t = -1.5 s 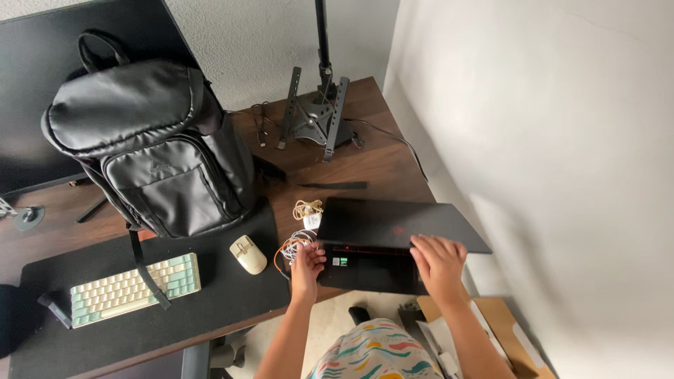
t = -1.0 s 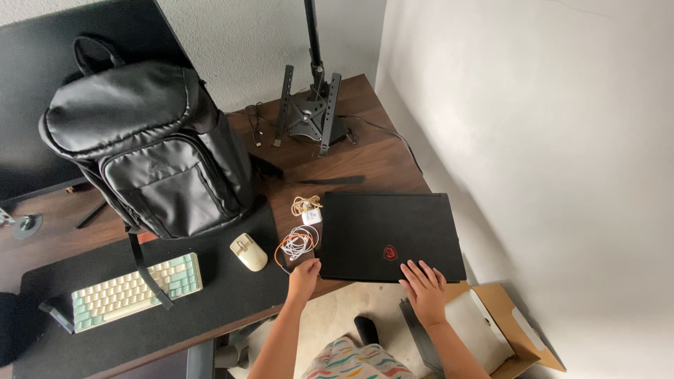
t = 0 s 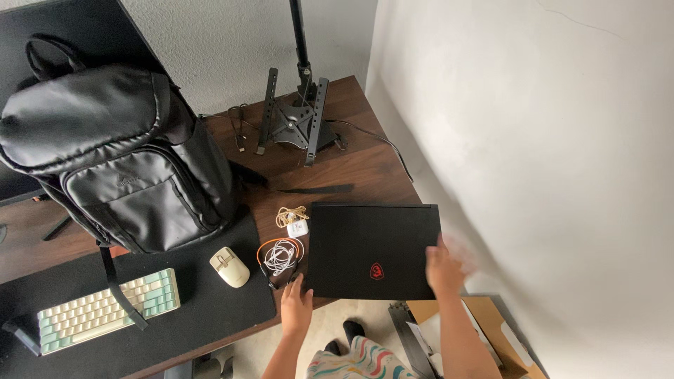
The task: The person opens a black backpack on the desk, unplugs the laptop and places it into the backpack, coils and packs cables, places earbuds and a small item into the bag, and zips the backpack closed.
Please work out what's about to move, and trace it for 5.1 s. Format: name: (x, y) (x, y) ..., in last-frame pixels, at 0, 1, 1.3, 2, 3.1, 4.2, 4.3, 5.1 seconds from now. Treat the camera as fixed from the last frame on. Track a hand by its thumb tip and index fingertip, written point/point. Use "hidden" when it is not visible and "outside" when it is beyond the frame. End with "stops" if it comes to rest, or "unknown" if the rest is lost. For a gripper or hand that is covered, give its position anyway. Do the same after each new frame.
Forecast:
black laptop with red logo: (373, 251) (386, 261) (399, 270) (343, 211) (246, 127) outside outside (98, 5)
black backpack: (121, 160) (121, 160) (121, 160) (121, 160) (59, 175) (165, 188) (167, 188) (94, 179)
left hand: (310, 289)/(303, 275) (338, 266)/(309, 254) (345, 263)/(320, 268) (243, 242)/(266, 228) (26, 144)/(25, 125) (175, 179)/(169, 174) (182, 176)/(174, 171) (13, 101)/(68, 98)
right hand: (421, 245)/(435, 234) (430, 250)/(448, 243) (442, 250)/(462, 241) (432, 228)/(438, 191) (267, 178)/(286, 153) (116, 59)/(151, 26) (136, 67)/(175, 37) (156, 82)/(179, 48)

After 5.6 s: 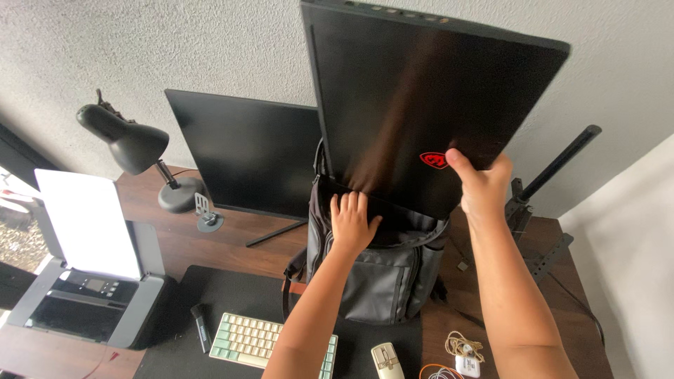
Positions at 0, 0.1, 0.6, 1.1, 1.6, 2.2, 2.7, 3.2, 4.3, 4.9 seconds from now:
black laptop with red logo: (421, 111) (411, 111) (401, 129) (372, 229) (317, 238) (367, 233) (359, 243) (371, 256) (375, 278) (368, 278)
black backpack: (377, 258) (375, 259) (378, 269) (376, 311) (333, 312) (367, 336) (369, 317) (369, 317) (372, 293) (375, 297)
left hand: (376, 214)/(360, 197) (380, 219)/(365, 206) (372, 266)/(371, 258) (366, 289)/(359, 282) (396, 310)/(399, 299) (387, 303)/(384, 294) (329, 260)/(314, 253) (316, 238)/(308, 220) (324, 267)/(309, 240) (320, 239)/(310, 229)
right hand: (452, 153)/(460, 145) (446, 153)/(454, 145) (446, 168)/(454, 154) (435, 243)/(444, 230) (381, 240)/(397, 232) (409, 257)/(417, 244) (406, 272)/(411, 266) (411, 278)/(418, 269) (423, 291)/(423, 263) (416, 279)/(415, 261)

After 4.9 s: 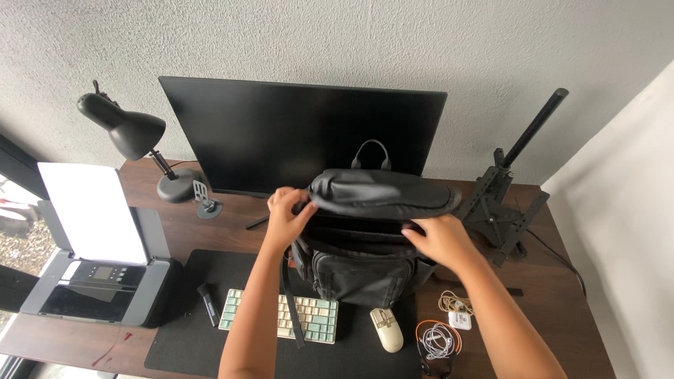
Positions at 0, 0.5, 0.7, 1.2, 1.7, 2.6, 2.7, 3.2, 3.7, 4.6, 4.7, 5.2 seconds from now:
black laptop with red logo: (360, 227) (368, 221) (361, 231) (352, 221) (335, 197) (335, 197) (335, 197) (335, 197) hidden hidden hidden hidden
black backpack: (366, 242) (365, 231) (365, 242) (363, 222) (370, 231) (361, 213) (361, 214) (364, 224) (368, 232) (367, 216) stops
left hand: (315, 204)/(306, 196) (348, 185)/(343, 188) (353, 199)/(350, 197) (355, 168)/(354, 141) (355, 180)/(354, 176) (352, 229)/(343, 218) (358, 243)/(347, 226) (350, 273)/(352, 270) (350, 271)/(353, 268) (354, 231)/(353, 225) (355, 228)/(354, 222) (357, 219)/(358, 210)
right hand: (405, 234)/(404, 219) (393, 235)/(393, 213) (386, 239)/(387, 208) (381, 214)/(370, 217) (371, 214)/(354, 218) (365, 187)/(368, 187) (368, 208)/(372, 203) (377, 221)/(368, 215) (368, 215)/(371, 200) (420, 194)/(432, 178) (421, 193)/(431, 179) (435, 194)/(437, 184)

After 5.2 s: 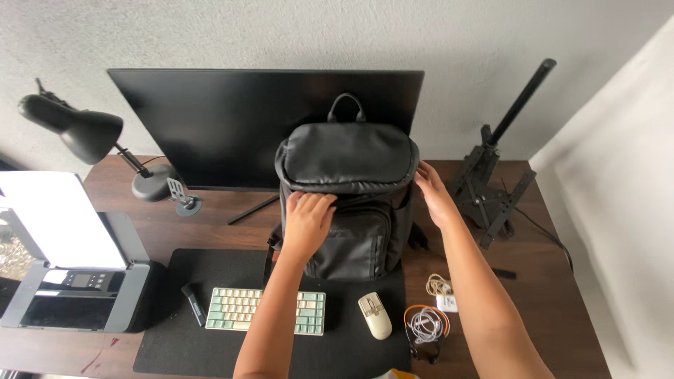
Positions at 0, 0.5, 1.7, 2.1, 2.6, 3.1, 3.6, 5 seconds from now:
black backpack: (345, 200) (361, 202) stops
beige braided cable: (438, 285) (438, 285) (469, 275) (509, 281) (489, 296) (405, 300) (376, 321) (397, 291)
left hand: (333, 207)/(333, 197) (399, 265)/(400, 265) (471, 272)/(467, 268) (452, 260)/(452, 265) (477, 300)/(469, 287) (360, 298)/(370, 303) (351, 300)/(355, 306) (338, 296)/(325, 314)
right hand: (416, 174)/(418, 163) (475, 288)/(476, 279) (476, 277)/(471, 270) (531, 273)/(522, 273) (504, 283)/(503, 280) (439, 292)/(438, 278) (405, 290)/(396, 295) (430, 251)/(430, 255)

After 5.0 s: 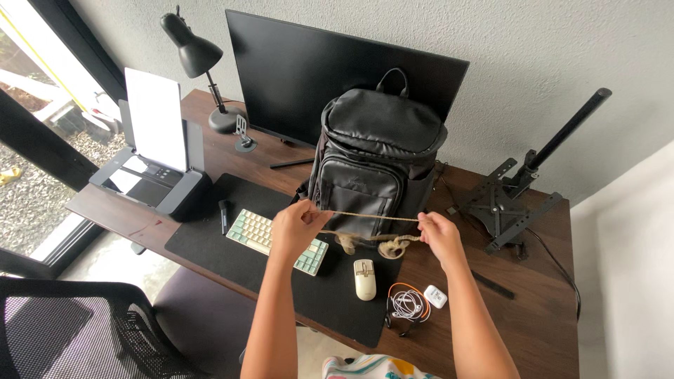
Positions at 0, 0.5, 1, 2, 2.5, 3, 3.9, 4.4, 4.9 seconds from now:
beige braided cable: (377, 237) (383, 234) (394, 230) (389, 246) (402, 245) (393, 240) (351, 243) (362, 257) (364, 263)
left hand: (326, 212)/(312, 223) (284, 191)/(276, 210) (284, 198)/(268, 208) (345, 228)/(349, 233) (389, 278)/(375, 257) (346, 258)/(337, 253) (295, 202)/(301, 209) (380, 241)/(387, 246) (373, 253)/(368, 248)
right hand: (418, 218)/(418, 224) (478, 205)/(465, 223) (483, 208)/(497, 224) (441, 208)/(415, 237) (469, 178)/(436, 207) (442, 212)/(449, 222) (406, 254)/(411, 266) (397, 247)/(382, 230) (384, 251)/(378, 247)

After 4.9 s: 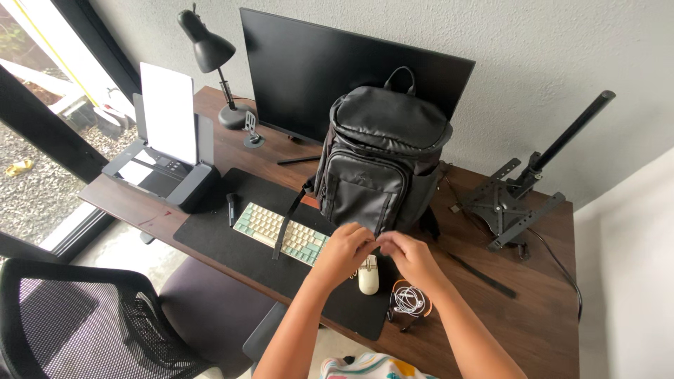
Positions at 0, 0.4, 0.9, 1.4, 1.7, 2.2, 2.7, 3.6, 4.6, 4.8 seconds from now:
beige braided cable: (366, 256) (378, 241) (366, 244) (362, 250) (369, 239) (361, 249) (379, 222) (374, 232) (385, 222) (396, 221)
left hand: (376, 245)/(371, 240) (383, 250)/(384, 251) (367, 239)/(368, 240) (363, 245)/(353, 250) (366, 236)/(366, 245) (367, 242)/(357, 243) (373, 244)/(370, 245) (368, 244)/(364, 243) (347, 231)/(346, 228) (351, 253)/(355, 250)
right hand: (387, 245)/(380, 241) (396, 228)/(386, 220) (382, 237)/(371, 245) (371, 248)/(367, 245) (387, 226)/(374, 231) (371, 236)/(373, 245) (379, 225)/(376, 209) (373, 234)/(374, 227) (422, 208)/(418, 218) (443, 200)/(432, 205)

